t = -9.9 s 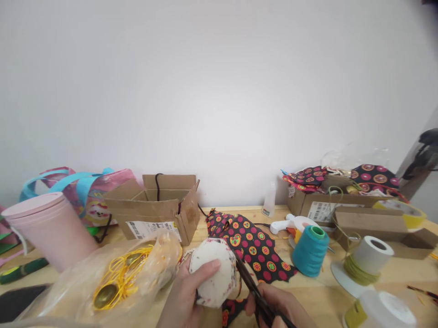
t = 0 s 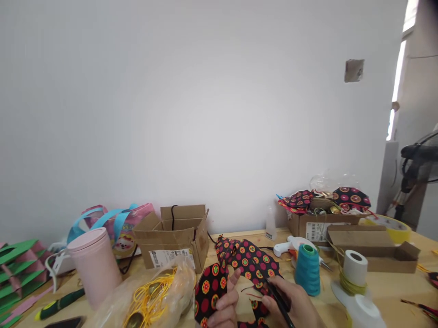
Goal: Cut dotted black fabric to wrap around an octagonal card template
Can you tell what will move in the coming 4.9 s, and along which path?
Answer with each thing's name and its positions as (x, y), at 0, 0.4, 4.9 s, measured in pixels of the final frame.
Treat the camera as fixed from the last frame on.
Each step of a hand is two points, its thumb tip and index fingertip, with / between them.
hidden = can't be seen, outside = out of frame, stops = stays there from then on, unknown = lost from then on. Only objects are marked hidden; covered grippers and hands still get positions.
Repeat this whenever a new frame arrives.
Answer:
black scissors: (279, 301) (272, 289) (323, 311)
small dotted fabric scrap: (257, 315) (257, 315) outside
right hand: (264, 295)/(264, 295) (260, 285)/(259, 278) outside

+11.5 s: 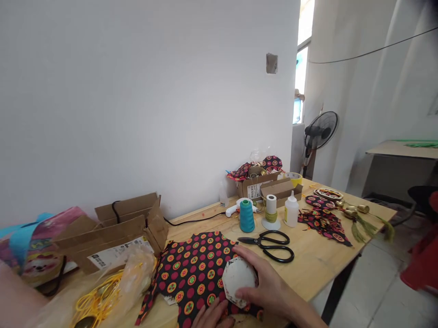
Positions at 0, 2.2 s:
right hand: (238, 293)/(235, 248) (243, 306)/(232, 299)

